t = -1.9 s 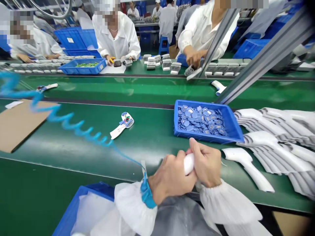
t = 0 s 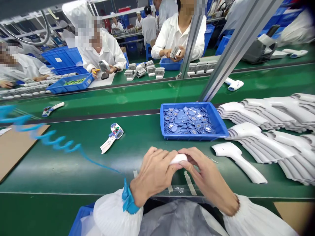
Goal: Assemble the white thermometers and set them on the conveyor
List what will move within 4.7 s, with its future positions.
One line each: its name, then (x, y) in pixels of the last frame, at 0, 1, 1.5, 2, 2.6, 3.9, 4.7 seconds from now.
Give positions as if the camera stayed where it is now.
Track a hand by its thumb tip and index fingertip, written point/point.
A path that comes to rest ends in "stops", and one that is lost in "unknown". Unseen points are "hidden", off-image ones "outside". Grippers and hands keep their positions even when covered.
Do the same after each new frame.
white thermometer: (177, 159) (160, 165) (118, 121) (166, 100) stops
white thermometer body: (112, 137) (112, 137) (112, 137) (118, 139) (172, 164) (170, 163) (177, 165)
white thermometer cover shell: (237, 159) (237, 159) (237, 159) (237, 159) (237, 159) (199, 168) (179, 168)
left hand: (178, 163)/(178, 159) (151, 137)/(155, 151) (118, 113)/(117, 124) (124, 129)/(121, 130) (175, 172)/(173, 163) (170, 152)/(174, 158) (172, 154)/(178, 157)
right hand: (184, 160)/(179, 156) (163, 169)/(165, 174) unknown

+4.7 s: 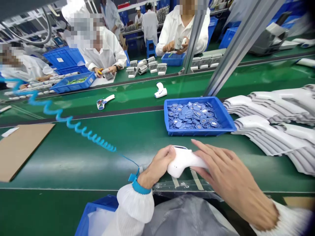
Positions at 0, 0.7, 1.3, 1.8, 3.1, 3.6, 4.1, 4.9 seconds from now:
white thermometer body: (183, 159) (189, 156) (182, 165) (182, 166) (185, 153) (196, 154) (181, 151) (183, 151)
white thermometer body: (105, 101) (105, 101) (105, 101) (105, 101) (140, 106) (132, 127) stops
small blue cap: hidden hidden hidden hidden hidden (185, 117) (192, 144) (194, 147)
left hand: (178, 148)/(184, 152) (180, 161)/(177, 145) (189, 172)/(183, 166) (192, 173)/(183, 164) (137, 114)/(134, 114) (196, 162)/(189, 152) (192, 157)/(183, 151) (190, 152)/(189, 150)
right hand: (196, 164)/(194, 155) (189, 171)/(190, 169) (177, 139)/(186, 158) (180, 140)/(187, 161) (171, 122)/(171, 121) (187, 117)/(181, 117) (198, 146)/(192, 145) (196, 150)/(196, 153)

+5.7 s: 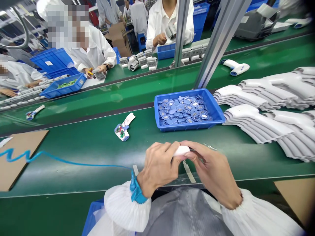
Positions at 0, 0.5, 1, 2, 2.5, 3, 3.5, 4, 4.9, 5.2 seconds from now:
white thermometer body: (180, 151) (173, 160) (164, 159) (165, 145) (163, 143) (93, 141) (83, 146) stops
white thermometer body: (124, 127) (124, 127) (124, 127) (124, 127) (124, 127) (124, 127) (126, 128) (135, 159) (175, 159) (186, 168)
left hand: (182, 155)/(180, 151) (163, 139)/(161, 156) (150, 131)/(157, 146) (165, 153)/(162, 140) (169, 147)/(165, 136) (98, 131)/(98, 131) (125, 125)/(116, 128) (146, 161)/(132, 145) (173, 157)/(172, 157) (183, 164)/(183, 165)
right hand: (190, 150)/(182, 146) (176, 165)/(173, 157) (165, 163)/(166, 163) (164, 149)/(168, 138) (166, 137)/(166, 138) (162, 141)/(165, 139) (154, 149)/(157, 148) (147, 152)/(141, 147) (215, 149)/(218, 145) (256, 118)/(266, 117)

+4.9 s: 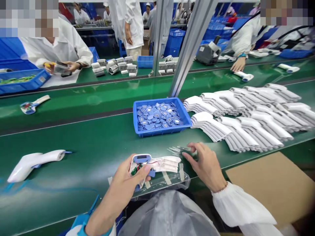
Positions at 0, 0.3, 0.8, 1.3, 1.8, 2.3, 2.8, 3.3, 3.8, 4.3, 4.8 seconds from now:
white thermometer body: (152, 165) (161, 173) (158, 167) (150, 165) (143, 169) (146, 168) (142, 163) (134, 156) (132, 155) (138, 155) (142, 154)
white thermometer cover shell: (234, 128) (236, 127) (200, 145) (151, 168) hidden hidden hidden hidden hidden hidden hidden
small blue cap: hidden hidden hidden hidden hidden hidden hidden (142, 121) (140, 142) hidden hidden
left hand: (150, 163)/(149, 163) (159, 170)/(159, 170) (147, 155)/(157, 163) (153, 165)/(153, 164) (155, 170)/(155, 162) (155, 170)/(153, 162) (151, 166)/(144, 166) (132, 162)/(131, 160) (140, 155)/(136, 157) (144, 156)/(141, 157) (146, 159)/(142, 157)
right hand: (185, 150)/(188, 147) (211, 123)/(218, 122) unknown

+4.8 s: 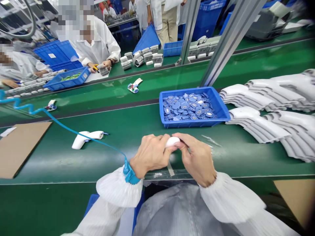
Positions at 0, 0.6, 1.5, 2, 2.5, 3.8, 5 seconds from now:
white thermometer body: (172, 142) (169, 153) (131, 129) (197, 67) stops
white thermometer body: (134, 86) (134, 86) (134, 86) (147, 74) (157, 64) (172, 147) (169, 147)
left hand: (174, 149)/(169, 147) (165, 140)/(161, 150) (138, 118)/(133, 125) unknown
right hand: (180, 142)/(174, 139) (171, 152)/(169, 157) (174, 140)/(171, 133) unknown

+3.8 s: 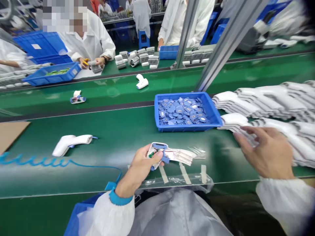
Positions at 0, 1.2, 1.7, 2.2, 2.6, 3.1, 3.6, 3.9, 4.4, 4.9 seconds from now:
white thermometer body: (168, 155) (165, 153) (167, 148) (161, 153) (161, 156) (172, 154) (181, 137) (179, 141) (173, 162) (155, 161)
white thermometer body: (77, 98) (77, 98) (77, 98) (77, 98) (77, 98) (117, 91) (129, 85) (126, 123) (115, 143) (115, 143)
white thermometer cover shell: (239, 123) hidden (223, 159) (198, 154) (167, 159) hidden hidden hidden hidden hidden
left hand: (168, 151)/(166, 151) (164, 148)/(166, 149) (161, 143)/(164, 146) (156, 140)/(166, 146) (168, 158)/(167, 150) (130, 102)/(126, 99) (130, 87)/(128, 89) (131, 123)/(130, 119) (156, 161)/(158, 144) (164, 168)/(159, 159)

